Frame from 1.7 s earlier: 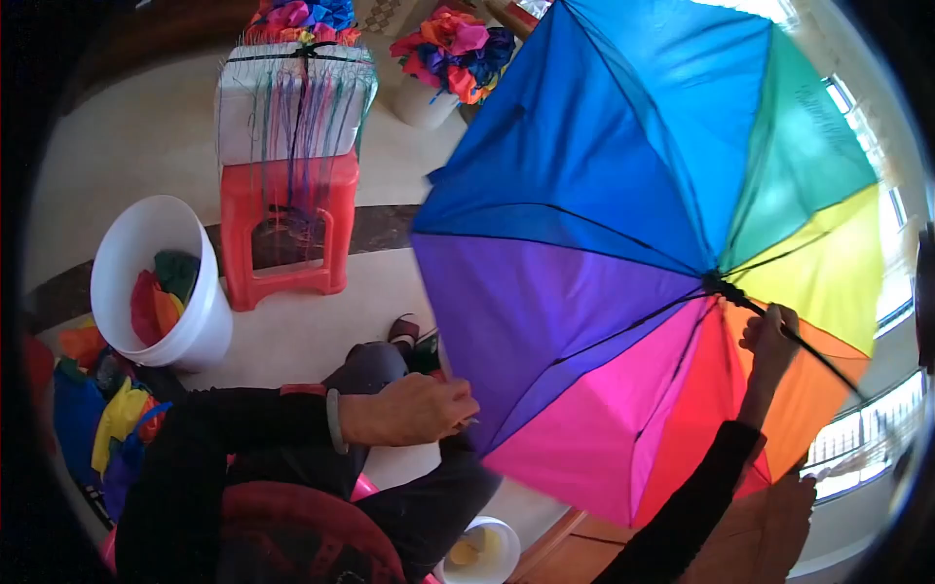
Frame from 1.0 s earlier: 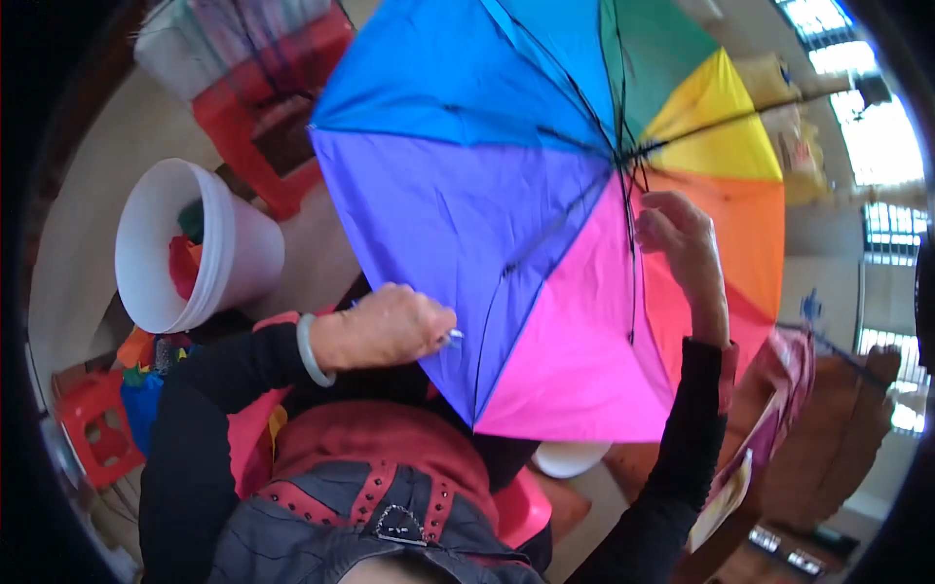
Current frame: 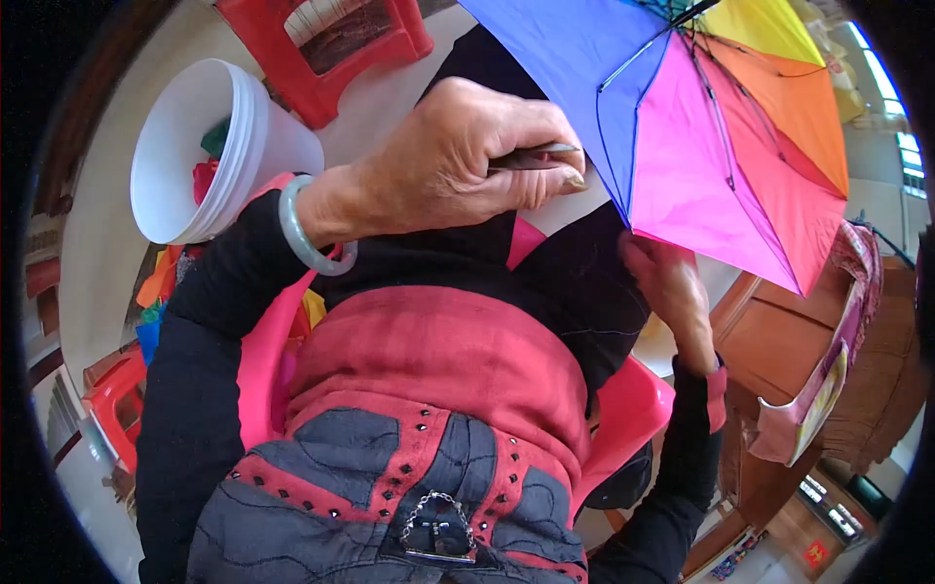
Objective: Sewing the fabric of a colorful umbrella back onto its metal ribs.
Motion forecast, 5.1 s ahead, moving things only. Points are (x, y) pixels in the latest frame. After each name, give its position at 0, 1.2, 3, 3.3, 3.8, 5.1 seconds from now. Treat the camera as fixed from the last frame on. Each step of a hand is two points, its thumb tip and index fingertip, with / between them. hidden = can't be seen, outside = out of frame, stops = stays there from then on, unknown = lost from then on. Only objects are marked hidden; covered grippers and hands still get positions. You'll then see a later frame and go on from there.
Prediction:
blue-handled thread snips: (529, 156) (237, 306) hidden (200, 299) (328, 305) hidden
needle with purple thread: (599, 299) (398, 317) hidden hidden hidden hidden
left hand: (571, 184)/(569, 165) (257, 173)/(322, 217) unknown

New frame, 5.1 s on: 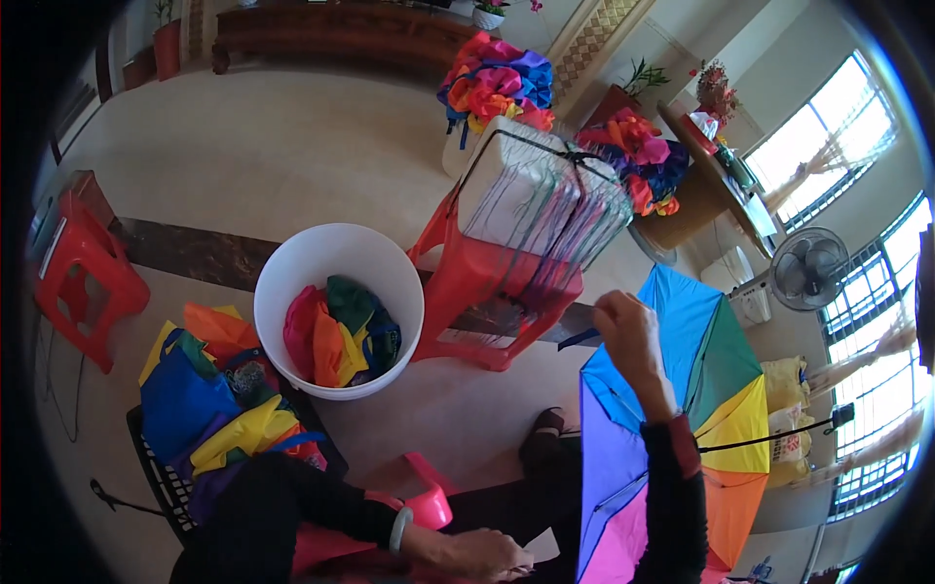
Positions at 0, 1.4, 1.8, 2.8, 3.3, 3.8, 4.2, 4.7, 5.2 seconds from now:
rainbow umbrella: (694, 431) (694, 431) (694, 431) (694, 431) (694, 431) (694, 431) (727, 500) (703, 512) (729, 554)
blue-handled thread snips: hidden hidden hidden hidden hidden (632, 492) (613, 483) (627, 475) outside
needle with grey-green thread: hidden (585, 180) (637, 212) (714, 508) (705, 548) hidden hidden hidden hidden
left hand: (519, 573)/(521, 567) outside outside (693, 515)/(692, 507) (664, 509)/(656, 508) (624, 509)/(616, 499) (603, 498)/(597, 483) (622, 482)/(622, 472) outside
right hand: (604, 306)/(606, 306) (598, 172)/(597, 173) (672, 206)/(666, 203) (756, 485)/(756, 490) (732, 559)/(730, 553) outside outside outside outside

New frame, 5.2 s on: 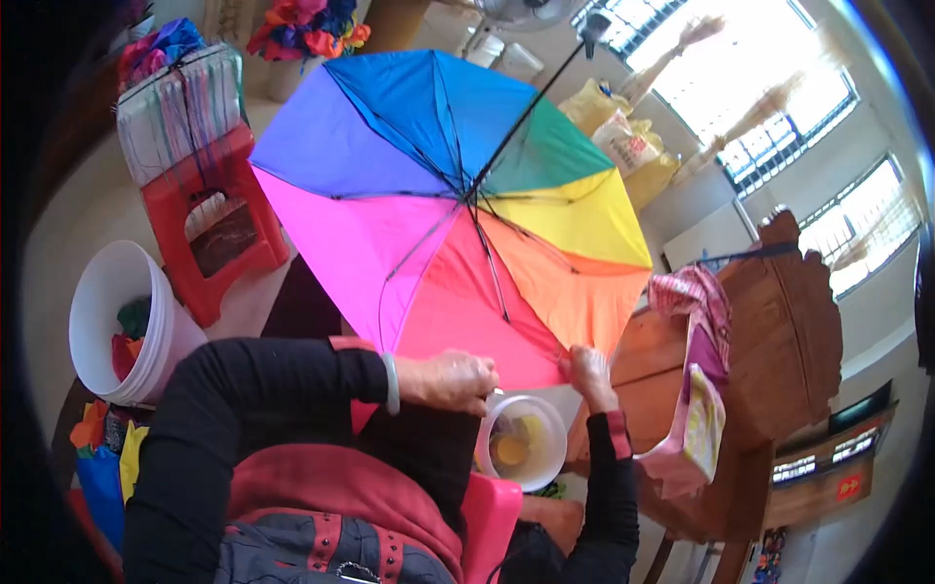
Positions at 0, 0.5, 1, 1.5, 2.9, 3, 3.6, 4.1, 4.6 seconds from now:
rainbow umbrella: (460, 209) (461, 213) (470, 222) (468, 219) (469, 213) (467, 213) (453, 204) (447, 226) (468, 250)
blue-handled thread snips: (494, 391) (473, 406) (463, 410) hidden hidden hidden hidden hidden hidden
left hand: (486, 402)/(478, 384) (472, 408)/(468, 400) (454, 415)/(452, 406) (432, 353)/(435, 347) (368, 285)/(356, 268) (361, 277)/(345, 261) (383, 293)/(371, 297) (375, 353)/(370, 355) (386, 357)/(384, 364)
right hand: (566, 357)/(576, 358) (575, 362)/(582, 367) (595, 361)/(598, 369) (621, 359)/(624, 361) (575, 371)/(581, 370) (575, 368)/(583, 366) (559, 395)/(567, 388) (554, 437)/(566, 419) (590, 428)/(596, 415)

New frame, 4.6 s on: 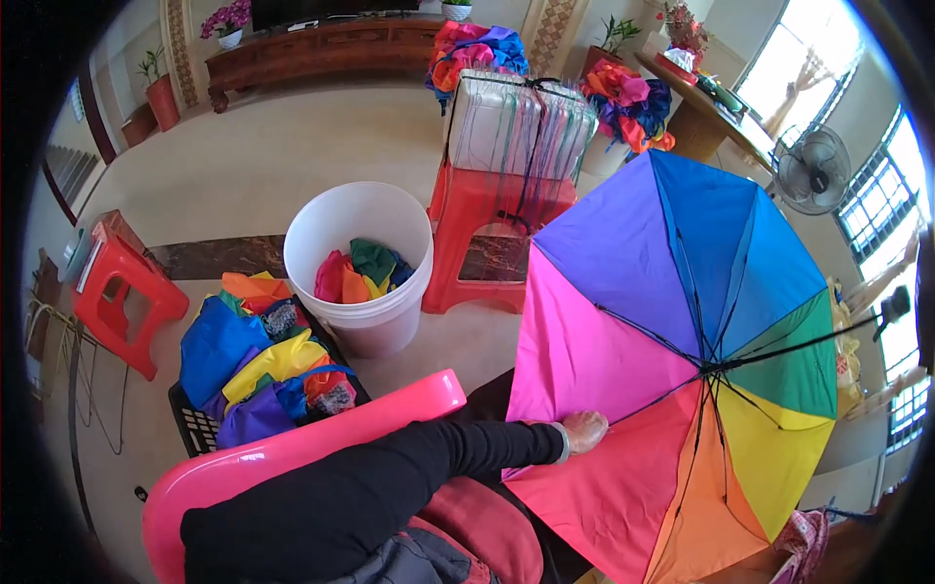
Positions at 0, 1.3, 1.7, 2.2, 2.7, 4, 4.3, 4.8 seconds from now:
rainbow umbrella: (694, 369) (710, 365) (711, 365) (711, 360) (711, 366) (715, 359) (717, 355) (717, 350)
needle with grey-green thread: hidden (674, 440) (673, 439) (670, 434) (665, 434) (669, 425) (648, 409) (655, 412)
left hand: (600, 422)/(593, 426) (627, 389)/(620, 396) (629, 388)/(622, 395) (629, 388)/(624, 394) (627, 383)/(622, 390) (632, 384)/(626, 390) (631, 382)/(621, 391) (629, 393)/(616, 398)
right hand: (692, 556)/(703, 549) (642, 400)/(639, 399) (634, 403)/(630, 403) (631, 396)/(631, 396) (632, 404)/(630, 402) (636, 394)/(632, 395) (682, 399)/(679, 399) (671, 414)/(669, 414)

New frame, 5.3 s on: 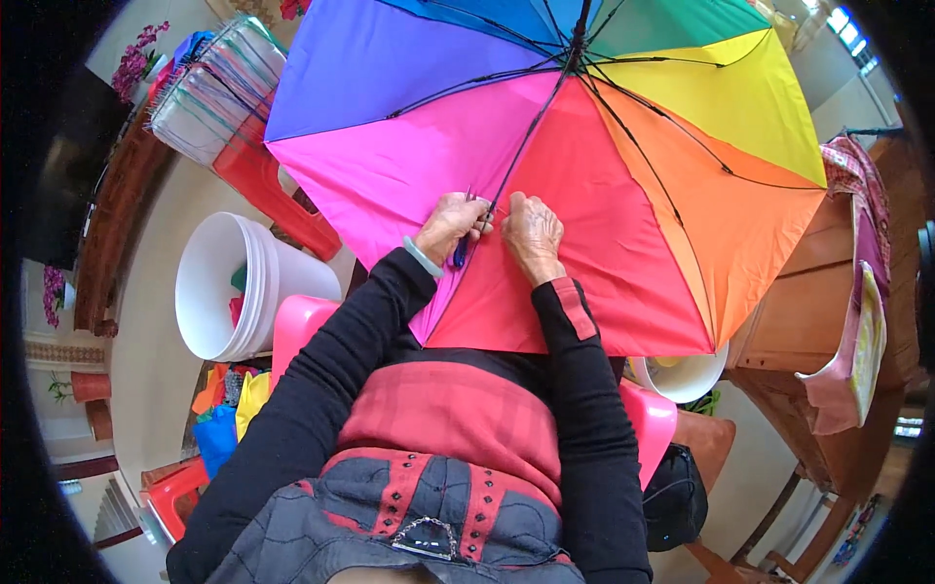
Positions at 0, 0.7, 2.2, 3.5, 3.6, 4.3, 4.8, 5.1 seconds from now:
rainbow umbrella: (564, 95) (563, 97) (560, 99) (553, 95) (549, 93) (562, 68) stops
blue-handled thread snips: (463, 241) (465, 242) (459, 240) (465, 165) (465, 162) (438, 183) (434, 171) (432, 176)
needle with grey-green thread: (501, 213) (498, 209) (498, 210) hidden hidden hidden (468, 159) (470, 162)
left hand: (488, 201)/(489, 213) (490, 198)/(493, 212) (485, 204)/(486, 217) (474, 182)/(468, 180) (473, 179)/(468, 177) (476, 149)/(477, 154) (464, 137)/(463, 142) (462, 138)/(463, 143)
right hand: (516, 211)/(519, 212) (506, 206)/(509, 205) (512, 202)/(516, 205) (611, 163)/(609, 171) (613, 156)/(611, 163) (547, 127)/(548, 130) (473, 170)/(469, 167) (476, 165)/(471, 164)

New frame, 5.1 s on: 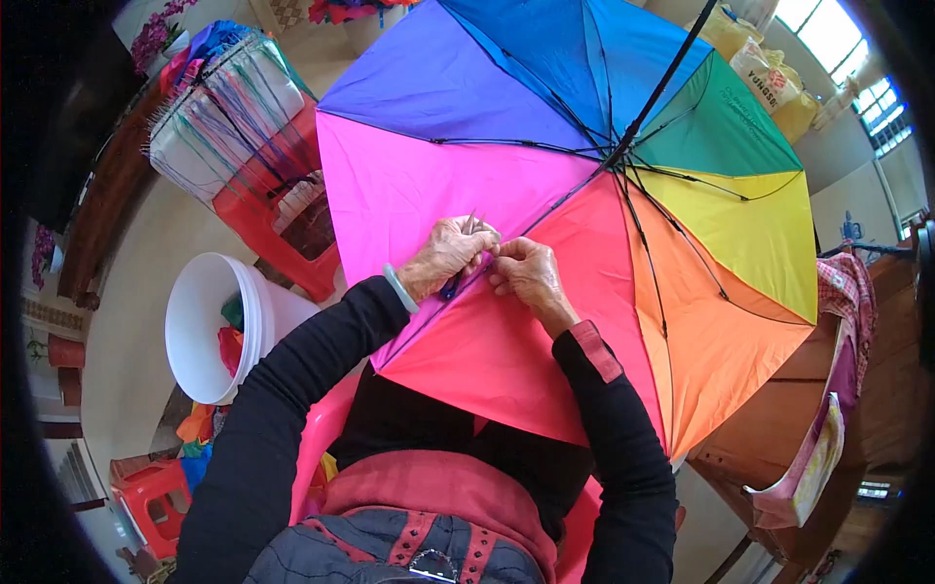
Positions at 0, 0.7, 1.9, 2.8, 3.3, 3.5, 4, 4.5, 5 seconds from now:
rainbow umbrella: (596, 178) (588, 178) (589, 181) (578, 190) (581, 189) (579, 191) (573, 191) (591, 193) (575, 194)
blue-handled thread snips: (457, 270) hidden (460, 224) (483, 249) (474, 239) (473, 238) (476, 256) (493, 256) (423, 202)
needle with grey-green thread: (494, 254) (538, 252) (488, 243) (538, 241) (517, 250) (510, 253) (494, 259) hidden hidden
left hand: (492, 235)/(491, 240) (489, 255)/(479, 252) (484, 225)/(484, 231) (488, 256)/(484, 252) (475, 254)/(468, 248) (468, 253)/(459, 246) (464, 260)/(461, 253) (484, 262)/(479, 259) (418, 209)/(412, 202)
right hand: (499, 259)/(494, 256) (595, 243)/(598, 245) (494, 265)/(495, 253) (590, 228)/(582, 223) (626, 253)/(621, 253) (543, 258)/(545, 259) (503, 260)/(507, 259) (532, 254)/(536, 253) (798, 340)/(798, 338)

